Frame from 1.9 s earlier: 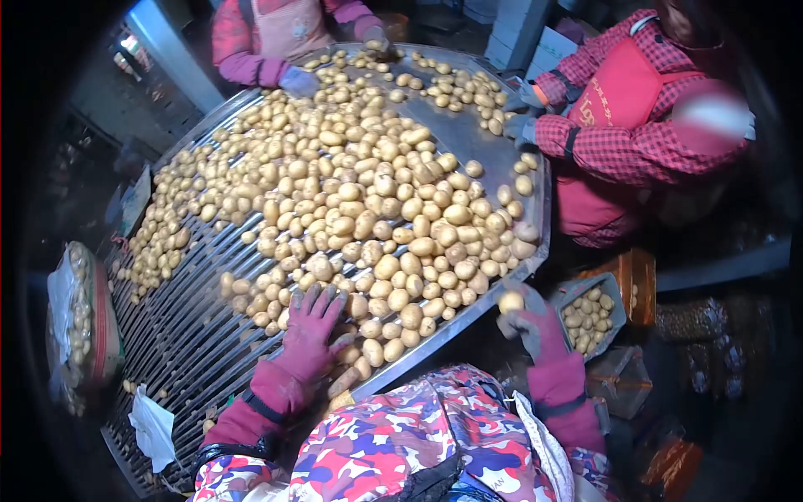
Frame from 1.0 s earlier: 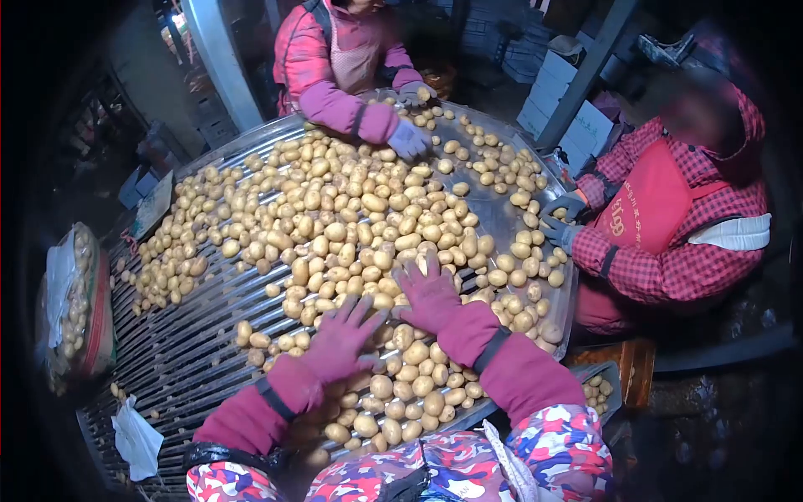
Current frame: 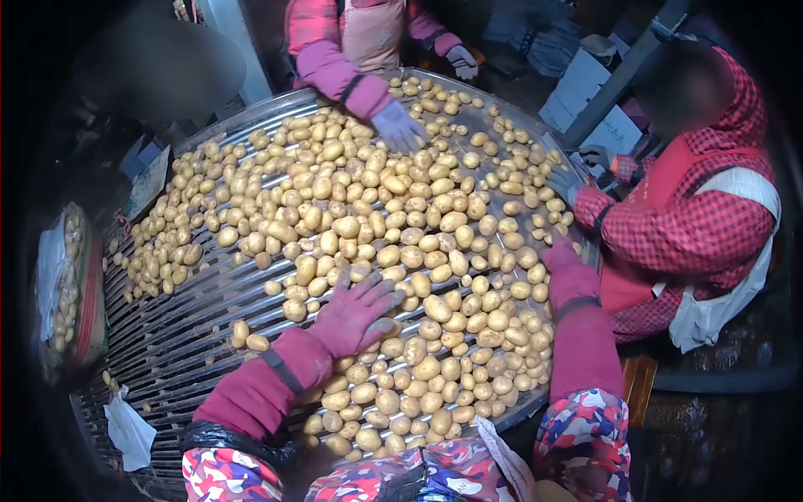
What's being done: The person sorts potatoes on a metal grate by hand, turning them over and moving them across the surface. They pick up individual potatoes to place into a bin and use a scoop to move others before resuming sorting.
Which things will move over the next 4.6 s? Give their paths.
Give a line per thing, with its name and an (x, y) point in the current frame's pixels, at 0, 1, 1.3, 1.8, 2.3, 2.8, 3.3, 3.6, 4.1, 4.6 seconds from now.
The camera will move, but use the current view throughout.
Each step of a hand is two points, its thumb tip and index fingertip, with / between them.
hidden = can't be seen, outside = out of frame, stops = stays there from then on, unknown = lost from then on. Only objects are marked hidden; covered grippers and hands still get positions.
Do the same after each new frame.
pile of yellow potatoes: (383, 245) (432, 280) (440, 281) (395, 256) (358, 231) (369, 238) (386, 204) (377, 205) (378, 220) (375, 229)
handful of yellow potatoes: hidden hidden hidden hidden hidden hidden hidden (458, 251) (454, 259) (470, 283)
left hand: (387, 326)/(396, 293) (387, 320)/(397, 289) (425, 337)/(433, 304) (425, 347)/(432, 318) (430, 345)/(432, 315) (429, 343)/(434, 315) (454, 247)/(474, 212) (448, 264)/(460, 225) (444, 261)/(450, 241) (457, 282)/(468, 257)
right hand: (535, 240)/(544, 227) (616, 373)/(621, 351) (611, 391)/(623, 377) (541, 304)/(541, 289) (463, 212)/(465, 183) (489, 240)/(484, 211) (483, 248)/(474, 209) (468, 263)/(460, 227) (468, 264)/(465, 235) (496, 281)/(489, 255)

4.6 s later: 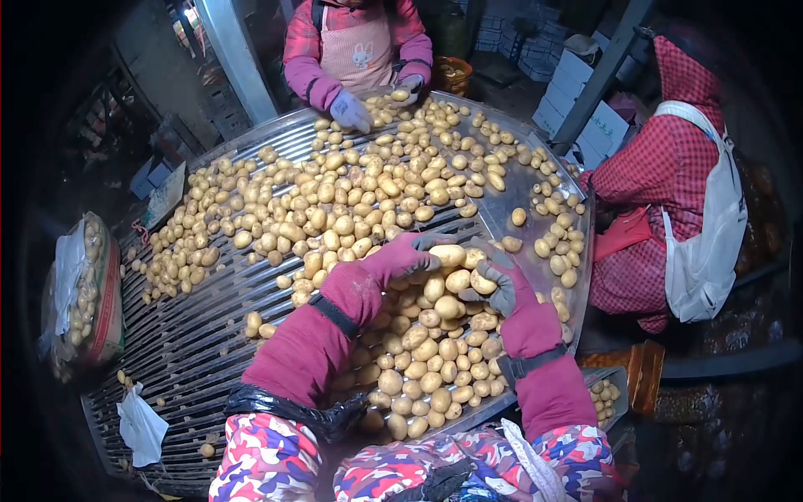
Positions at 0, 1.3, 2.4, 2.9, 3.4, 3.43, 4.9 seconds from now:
pile of yellow potatoes: (370, 220) (482, 292) (385, 259) (396, 223) (386, 229) (384, 229) (356, 220)
handful of yellow potatoes: (460, 269) (607, 408) hidden hidden hidden hidden hidden
left hand: (443, 262)/(454, 242) (571, 452)/(609, 423) (361, 364)/(362, 322) (411, 313)/(423, 270) (342, 282)/(345, 246) (329, 283)/(331, 249) (310, 280)/(308, 253)
right hand: (480, 261)/(473, 241) (611, 428)/(601, 404) (474, 338)/(475, 310) (431, 309)/(440, 270) (513, 245)/(518, 225) (524, 235)/(528, 219) (426, 283)/(419, 255)

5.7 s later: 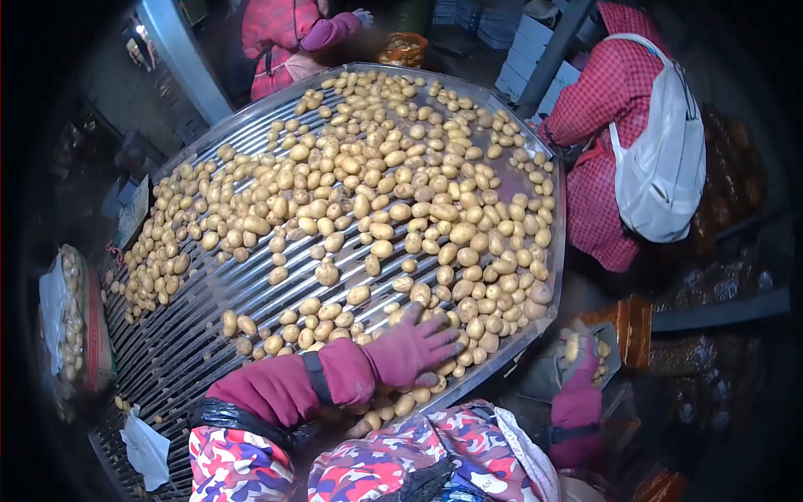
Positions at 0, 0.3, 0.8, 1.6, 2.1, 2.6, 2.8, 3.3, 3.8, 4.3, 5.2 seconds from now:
pile of yellow potatoes: (383, 207) (376, 206) (360, 207) (356, 204) (356, 205) (358, 205) (371, 217) (371, 217) (371, 217) (371, 213) (361, 221)
oval yellow potato: (572, 346) (585, 380) hidden hidden hidden hidden hidden hidden hidden hidden hidden
handful of small potatoes: hidden hidden hidden (375, 320) (368, 348) (364, 351) (361, 356) (380, 360) (371, 357) hidden hidden
left hand: (434, 376)/(460, 341) (450, 339)/(481, 324) (364, 377)/(359, 335) (358, 333)/(358, 299) (371, 344)/(380, 323) (365, 346)/(375, 328) (355, 347)/(368, 329) (367, 347)/(382, 333) (375, 349)/(378, 329) (428, 305)/(443, 271) (331, 361)/(319, 321)
right hand: (583, 332)/(575, 322) (598, 359)/(594, 352) (491, 235)/(492, 222) (420, 275)/(412, 253) (408, 233)/(419, 225) (406, 245)/(412, 242) (509, 257)/(497, 246) (589, 420)/(587, 416) (581, 409)/(590, 405) (475, 349)/(482, 327) (476, 296)/(485, 258)

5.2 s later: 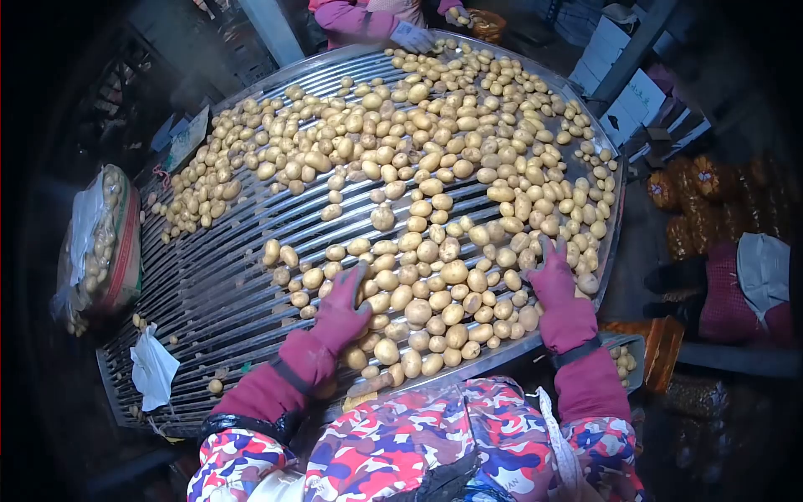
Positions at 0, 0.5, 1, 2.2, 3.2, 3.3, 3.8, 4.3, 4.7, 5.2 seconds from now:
pile of yellow potatoes: (420, 182) (422, 177) (431, 180) (431, 183) (452, 176) (450, 173) (454, 153) (433, 151) (405, 154) (417, 138)
left hand: (369, 305)/(366, 262) (395, 289)/(389, 256) (426, 373)/(431, 335) (379, 356)/(405, 316) (417, 339)/(458, 311) (419, 332)/(462, 308) (468, 238)/(502, 215) (321, 180)/(312, 148) (287, 201)/(265, 180) (442, 222)/(441, 179)
right hand: (524, 272)/(541, 237) (435, 326)/(431, 285) (554, 351)/(549, 335) (467, 312)/(471, 302) (555, 348)/(589, 323) (527, 318)/(551, 278) (531, 218)/(533, 185) (431, 209)/(428, 184) (445, 175)/(435, 141) (477, 182)/(482, 146)

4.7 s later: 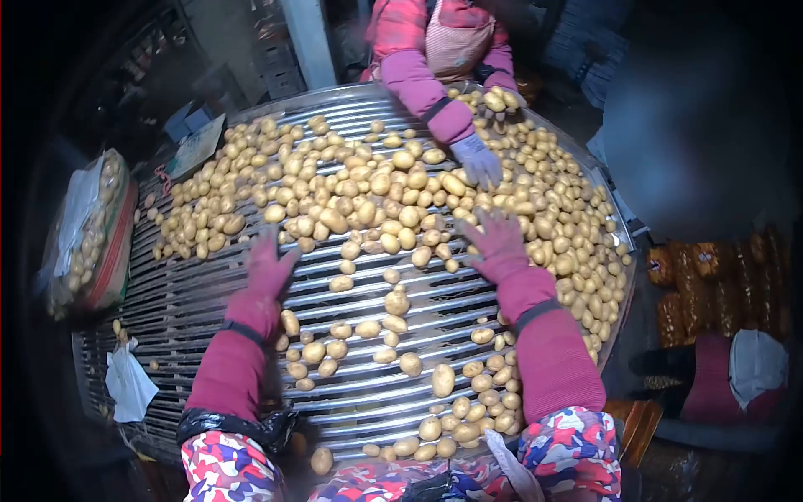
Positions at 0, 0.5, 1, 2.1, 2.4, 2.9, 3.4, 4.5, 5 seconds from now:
pile of yellow potatoes: (420, 213) (438, 202) (465, 219) (463, 239) (408, 214) (358, 190) (358, 190) (350, 192) (403, 210)
left hand: (294, 253)/(272, 223) (461, 324)/(467, 275) (309, 334)/(289, 305) (463, 424)/(459, 381) (376, 414)/(354, 368) (244, 404)/(216, 374) (173, 423)/(151, 406) (198, 232)/(182, 228) (358, 256)/(348, 214)
right hand: (466, 260)/(463, 221) (497, 273)/(509, 234) (458, 381)/(474, 332) (505, 375)/(502, 367) (473, 336)/(475, 316) (338, 347)/(324, 319) (340, 346)/(328, 316) (330, 345)/(322, 317) (337, 347)/(335, 318)

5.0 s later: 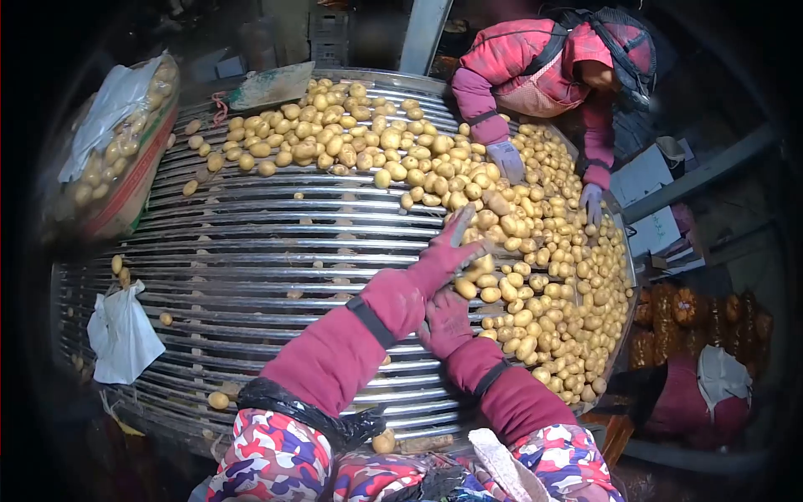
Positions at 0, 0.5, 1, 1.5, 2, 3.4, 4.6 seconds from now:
pile of yellow potatoes: (496, 213) (514, 234) (520, 233) (504, 220) (505, 212) (513, 231) (560, 291)
left hand: (483, 245)/(466, 204) (402, 317)/(396, 282) unknown
right hand: (414, 325)/(418, 297) (414, 326)/(419, 296) (528, 282)/(527, 261) (545, 250)/(541, 243) (545, 228)/(545, 215) (523, 332)/(528, 315) (538, 449)/(547, 435)

